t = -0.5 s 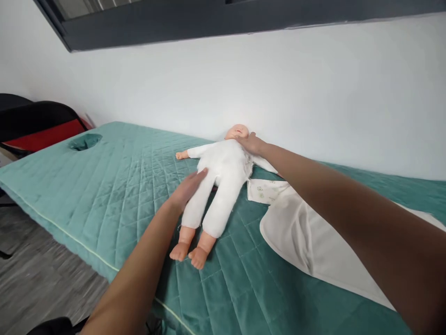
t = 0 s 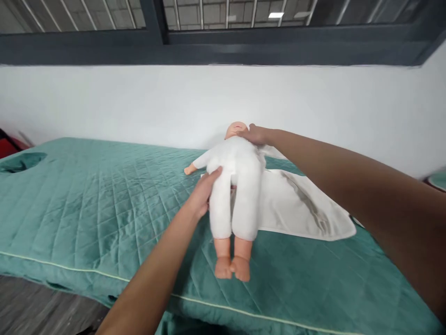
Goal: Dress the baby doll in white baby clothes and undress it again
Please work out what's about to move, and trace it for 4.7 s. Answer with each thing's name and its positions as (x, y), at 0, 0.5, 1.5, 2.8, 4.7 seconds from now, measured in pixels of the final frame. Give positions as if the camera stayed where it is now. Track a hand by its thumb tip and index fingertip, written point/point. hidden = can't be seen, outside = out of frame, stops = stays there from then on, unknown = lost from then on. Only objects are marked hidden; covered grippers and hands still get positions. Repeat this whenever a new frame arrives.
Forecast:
baby doll with white cloth body: (236, 173) (281, 194) (286, 197) (288, 196) (281, 191)
white printed baby shirt: (289, 203) (289, 203) (238, 206) (236, 205) (273, 207)
left hand: (223, 166)/(229, 172) (267, 186)/(263, 191) (232, 177)/(232, 182) (239, 178)/(239, 183) (267, 155)/(266, 159)

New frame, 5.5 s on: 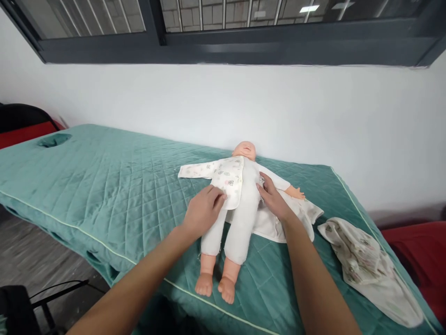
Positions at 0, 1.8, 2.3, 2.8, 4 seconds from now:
white printed baby shirt: (233, 181) (255, 199) (256, 199) (258, 200) (239, 191)
left hand: (224, 194)/(223, 202) (279, 184)/(281, 180) (273, 187)/(275, 189) (275, 188)/(277, 188) (250, 156)/(257, 152)
right hand: (257, 183)/(258, 172) (303, 187)/(308, 192) unknown

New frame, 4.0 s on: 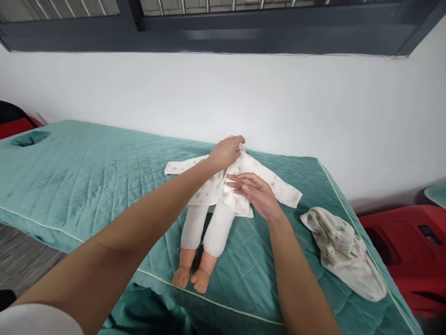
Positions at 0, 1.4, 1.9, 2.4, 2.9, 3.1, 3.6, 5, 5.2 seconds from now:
baby doll with white cloth body: (220, 189) (220, 189) (220, 189) (222, 188) (232, 180) (231, 183) (228, 184) (224, 183) (224, 183)
white printed baby shirt: (226, 184) (225, 179) (223, 180) (227, 178) (235, 172) (235, 174) (233, 175) (228, 173) (229, 172)
left hand: (236, 150)/(244, 145) (195, 204)/(199, 196) (185, 207)/(187, 199) (204, 168)/(216, 171) (219, 162)/(226, 162) (218, 164)/(226, 166) (189, 154)/(195, 154) (201, 170)/(204, 162) (202, 184)/(208, 174)
right hand: (242, 184)/(237, 178) (245, 207)/(250, 207) (249, 214)/(252, 216) (251, 174)/(241, 175) (255, 165)/(249, 166) (266, 162)/(249, 166) (274, 164)/(262, 160) (247, 176)/(249, 167) (252, 189)/(254, 179)

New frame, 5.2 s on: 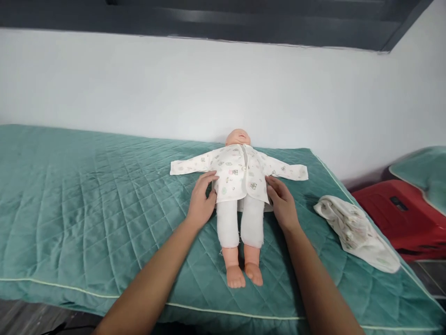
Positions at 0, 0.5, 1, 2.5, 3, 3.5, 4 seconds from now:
left hand: (214, 189)/(221, 178) (218, 206)/(222, 184) (213, 193)/(219, 187) (190, 192)/(188, 205) (202, 215)/(195, 229) (201, 214)/(194, 228) (203, 231)/(195, 247)
right hand: (267, 187)/(266, 176) (267, 205)/(268, 193) (272, 199)/(269, 192) (300, 197)/(293, 200) (267, 190)/(265, 174) (296, 173)/(297, 162) (359, 229)/(349, 221)

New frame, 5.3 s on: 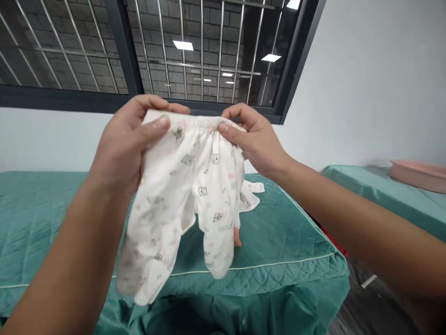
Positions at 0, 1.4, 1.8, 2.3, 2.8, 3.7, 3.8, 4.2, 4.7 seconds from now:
white printed baby pants: (187, 191) (225, 208) (218, 213) (222, 231) (223, 254) (222, 227) (222, 224) (219, 212) (210, 202)
left hand: (182, 127)/(179, 114) (227, 210)/(233, 202) (214, 194)/(225, 196) (231, 214)/(235, 213) (231, 233)/(232, 233) (233, 210)/(234, 202) (231, 207)/(232, 199) (220, 196)/(225, 191) (218, 201)/(218, 197)
right hand: (215, 122)/(221, 122) (235, 184)/(229, 186) (220, 215)/(219, 221) (240, 219)/(236, 218) (239, 237)/(238, 238) (240, 212)/(240, 209) (240, 209)/(239, 207) (238, 203)/(237, 202) (231, 206)/(232, 198)

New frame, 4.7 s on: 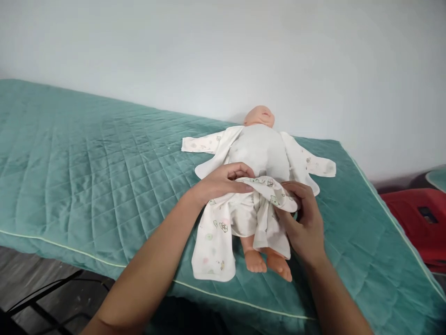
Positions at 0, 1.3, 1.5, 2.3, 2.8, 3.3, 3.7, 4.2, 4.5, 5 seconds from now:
white printed baby pants: (242, 221) (244, 217) (245, 215) (252, 220) (270, 262) (272, 268) (268, 267) (265, 261) (265, 259) (252, 256)
left hand: (253, 190)/(253, 177) (249, 188)/(250, 179) (253, 186)/(256, 175) (256, 192)/(256, 190) (266, 260)/(274, 247) (254, 286)/(255, 280) (247, 286)/(247, 287) (245, 259)/(240, 268) (244, 250)/(239, 256) (230, 221)/(230, 220)
right hand: (277, 203)/(282, 186) (251, 205)/(247, 189) (255, 191)/(249, 178) (251, 191)/(255, 187) (254, 212)/(251, 210) (260, 222)/(254, 221) (257, 227)/(255, 225) (255, 224)/(255, 222) (254, 221)/(258, 221) (255, 228)/(247, 214)

